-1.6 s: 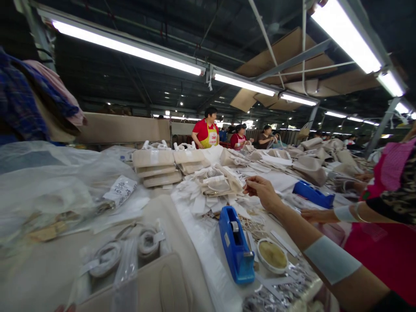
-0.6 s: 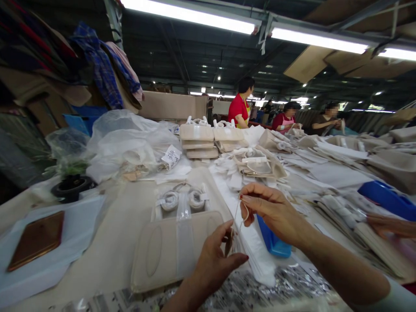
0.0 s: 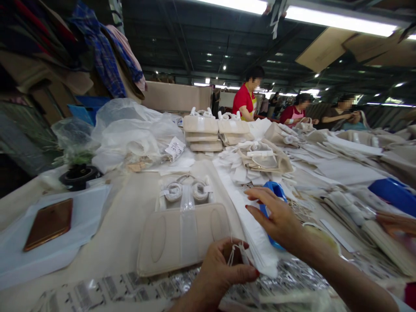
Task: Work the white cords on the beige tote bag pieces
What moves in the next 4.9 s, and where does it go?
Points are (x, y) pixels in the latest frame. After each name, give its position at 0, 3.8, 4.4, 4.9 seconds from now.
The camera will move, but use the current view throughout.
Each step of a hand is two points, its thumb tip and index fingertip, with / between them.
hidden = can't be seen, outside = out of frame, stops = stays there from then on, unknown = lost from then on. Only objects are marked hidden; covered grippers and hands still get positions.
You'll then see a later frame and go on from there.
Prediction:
brown hang tag with white cord: (239, 257) (317, 308) (252, 257) hidden
right hand: (250, 206)/(245, 197) (312, 261)/(309, 266) (251, 246)/(254, 251) (229, 216)/(225, 226)

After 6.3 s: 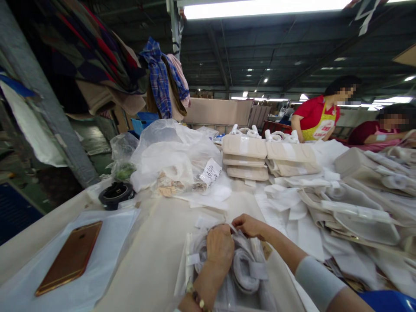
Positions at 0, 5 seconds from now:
beige tote bag with wrapped handles: (231, 286) (261, 253)
left hand: (226, 231)/(230, 234) (230, 220)/(224, 212)
right hand: (227, 230)/(231, 235) (247, 222)/(236, 223)

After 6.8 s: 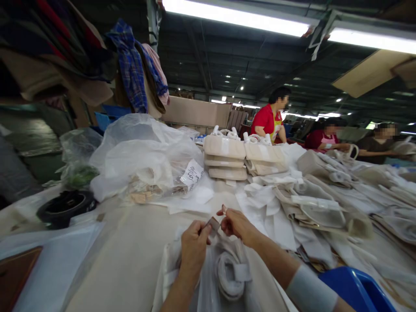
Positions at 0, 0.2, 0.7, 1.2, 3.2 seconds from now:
brown hang tag with white cord: (214, 224) (210, 217) (214, 203) (229, 228) hidden
left hand: (211, 224)/(210, 232) (206, 221)/(207, 224) unknown
right hand: (220, 211)/(217, 215) (222, 223)/(219, 208) (220, 210)/(218, 215) (232, 202)/(232, 207) outside

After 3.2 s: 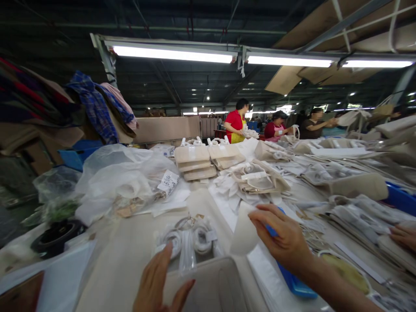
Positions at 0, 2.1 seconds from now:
white foam wrapping strip: (244, 230) (278, 300)
right hand: (254, 219)/(245, 217) outside

